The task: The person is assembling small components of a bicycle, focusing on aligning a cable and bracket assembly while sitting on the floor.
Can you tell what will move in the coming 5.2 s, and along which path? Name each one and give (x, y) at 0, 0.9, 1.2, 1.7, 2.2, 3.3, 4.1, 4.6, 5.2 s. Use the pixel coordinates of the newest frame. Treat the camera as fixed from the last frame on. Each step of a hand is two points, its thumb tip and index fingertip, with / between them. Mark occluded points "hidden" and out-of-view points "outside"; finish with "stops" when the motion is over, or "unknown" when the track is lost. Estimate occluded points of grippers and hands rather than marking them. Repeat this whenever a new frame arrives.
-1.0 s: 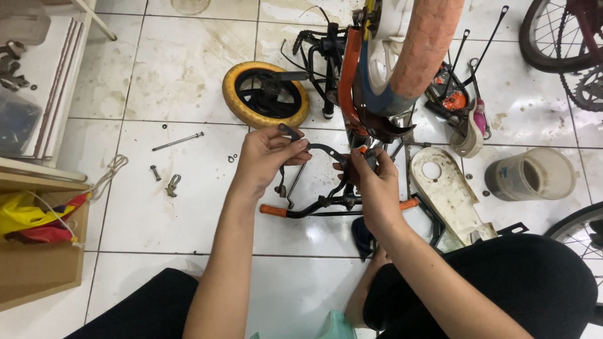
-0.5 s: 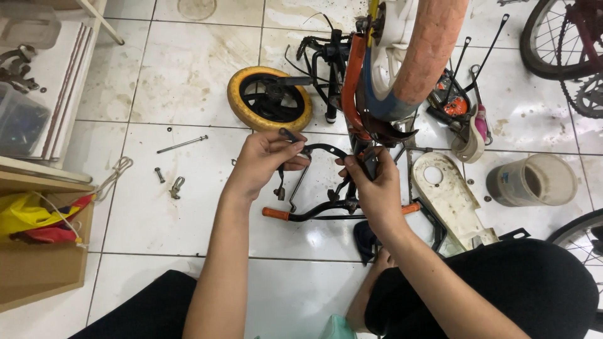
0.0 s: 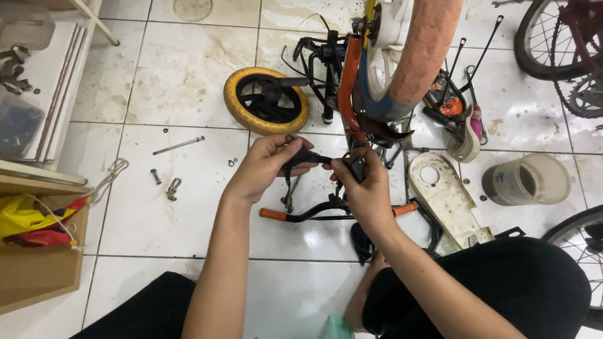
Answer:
black bicycle brake caliper assembly: (318, 160) (317, 155) (328, 154) (338, 158) (339, 157) (336, 156) stops
left hand: (300, 143)/(310, 147) (286, 134)/(292, 138) (312, 137)/(315, 138) (327, 161)/(324, 154) (327, 156)/(322, 143) (330, 151)/(318, 144) stops
right hand: (335, 162)/(345, 162) (346, 160)/(354, 163) (348, 159)/(356, 162) (345, 157)/(354, 160) (348, 156)/(359, 159) (350, 156)/(360, 159) (345, 153)/(354, 155) (345, 157)/(353, 159) (339, 160)/(354, 160)

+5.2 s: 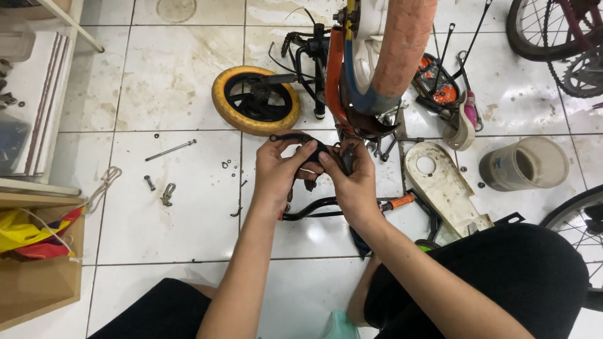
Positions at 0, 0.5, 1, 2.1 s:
left hand: (312, 143)/(306, 140) (302, 137)/(294, 130) (308, 136)/(302, 125) (310, 140)/(305, 140)

